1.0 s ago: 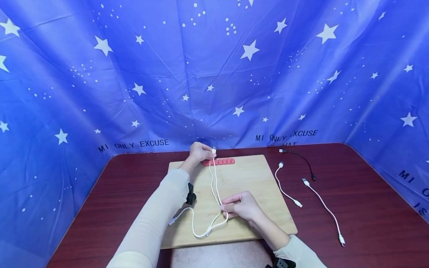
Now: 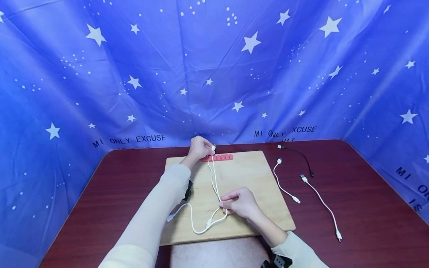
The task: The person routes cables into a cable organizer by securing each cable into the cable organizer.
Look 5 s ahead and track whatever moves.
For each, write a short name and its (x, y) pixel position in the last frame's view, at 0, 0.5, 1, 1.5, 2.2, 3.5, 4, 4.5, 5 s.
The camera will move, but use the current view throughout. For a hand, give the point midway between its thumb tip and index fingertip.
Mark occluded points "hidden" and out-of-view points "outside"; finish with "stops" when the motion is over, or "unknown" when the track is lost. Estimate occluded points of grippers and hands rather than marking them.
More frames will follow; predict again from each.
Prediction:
left hand: (216, 150) (217, 150) (216, 152) (215, 151) (211, 149) (209, 162) (209, 165) (211, 166) (213, 167)
right hand: (222, 203) (222, 202) (222, 207) (221, 207) (232, 205) (264, 182) (268, 178) (273, 173) (280, 169)

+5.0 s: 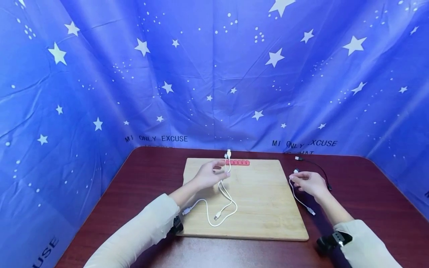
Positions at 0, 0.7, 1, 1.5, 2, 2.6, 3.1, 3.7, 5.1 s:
short white USB cable: (294, 195) (292, 195) (292, 194) (295, 192) (296, 192) (297, 193) (295, 189) (290, 184) (260, 187)
left hand: (231, 169) (237, 171) (238, 172) (243, 170) (259, 167) (271, 169) (284, 177) (298, 187) (266, 196)

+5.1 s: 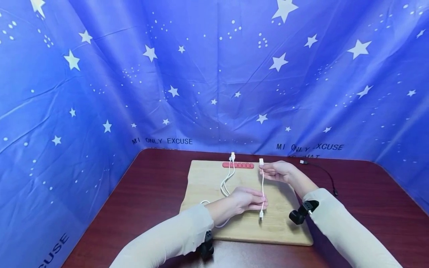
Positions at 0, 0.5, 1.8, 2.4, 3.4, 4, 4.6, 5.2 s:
short white USB cable: (263, 189) (256, 187) (239, 173) (238, 174) (234, 178) stops
left hand: (270, 199) (263, 196) (245, 183) (244, 186) (245, 183) (254, 183) (271, 189) (284, 193)
right hand: (263, 168) (256, 165) (243, 157) (240, 159) (271, 163) (299, 178) (327, 189) (335, 197)

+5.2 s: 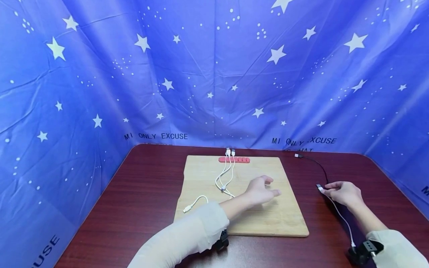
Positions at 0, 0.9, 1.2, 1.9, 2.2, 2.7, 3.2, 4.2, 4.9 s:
medium white USB cable: (339, 214) (326, 209) (321, 207) (307, 197) (305, 194) (298, 192) (285, 190) (258, 181) (246, 171)
left hand: (281, 188) (299, 193) (304, 195) (316, 206) (317, 207) (309, 203) (293, 200) (265, 188) (253, 178)

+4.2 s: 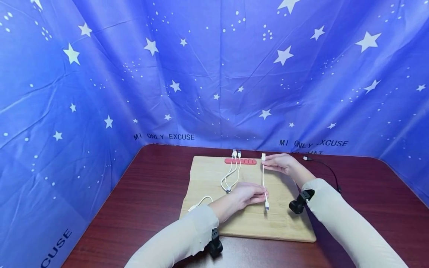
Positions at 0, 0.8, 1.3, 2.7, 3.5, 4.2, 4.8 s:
medium white USB cable: (263, 183) (253, 172) (245, 169) (250, 176) stops
black USB cable: (329, 167) (329, 167) (329, 167) (329, 167) (329, 167) (318, 162) (311, 159)
left hand: (271, 191) (258, 180) (251, 178) (248, 181) (254, 177) (260, 176) (272, 183)
right hand: (266, 162) (254, 155) (248, 154) unknown

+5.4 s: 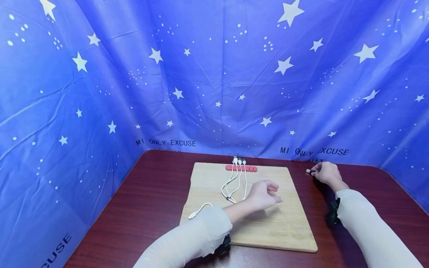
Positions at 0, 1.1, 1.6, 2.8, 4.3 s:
black USB cable: (318, 183) (312, 200) (293, 197) (266, 192) (252, 183)
left hand: (285, 195) (300, 199) (299, 195) (274, 196) (257, 187)
right hand: (318, 174) (306, 176) (288, 172) (262, 168) (253, 162)

